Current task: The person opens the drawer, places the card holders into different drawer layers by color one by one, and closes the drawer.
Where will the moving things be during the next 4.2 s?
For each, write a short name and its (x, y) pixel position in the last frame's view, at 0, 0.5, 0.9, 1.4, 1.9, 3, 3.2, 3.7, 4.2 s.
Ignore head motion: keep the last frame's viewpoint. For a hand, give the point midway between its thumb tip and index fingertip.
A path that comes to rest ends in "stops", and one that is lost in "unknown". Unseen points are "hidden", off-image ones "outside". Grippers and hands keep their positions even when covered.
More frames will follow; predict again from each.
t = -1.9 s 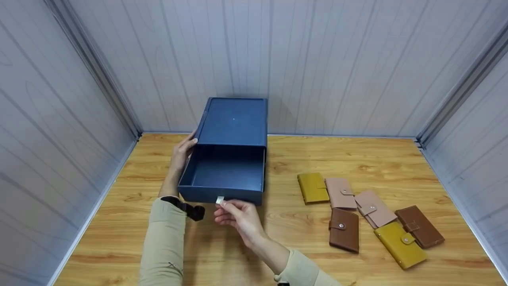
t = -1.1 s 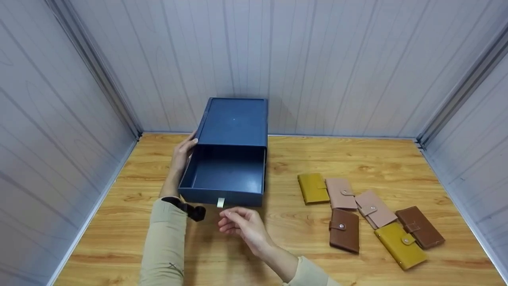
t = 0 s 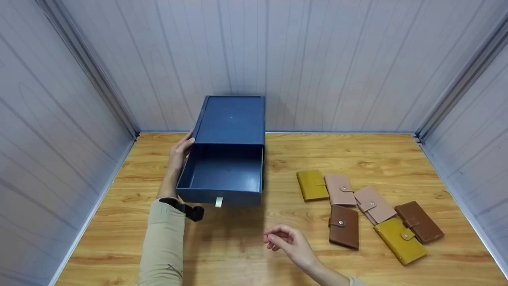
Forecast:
right hand: (264, 234) (294, 231) (315, 221) (341, 209) (363, 200) unknown

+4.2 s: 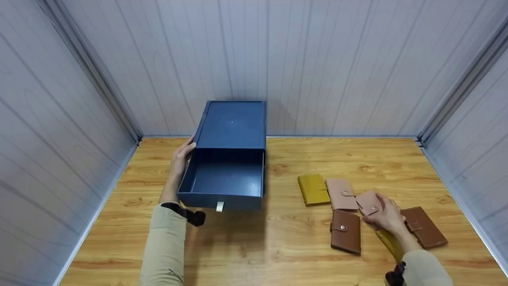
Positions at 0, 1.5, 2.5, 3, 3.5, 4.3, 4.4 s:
pink card holder: (371, 205) (373, 198) (338, 192) (317, 189) (299, 187) (270, 182) (266, 180)
right hand: (367, 204) (373, 196) (339, 191) (319, 190) (302, 188) (275, 179) (272, 178)

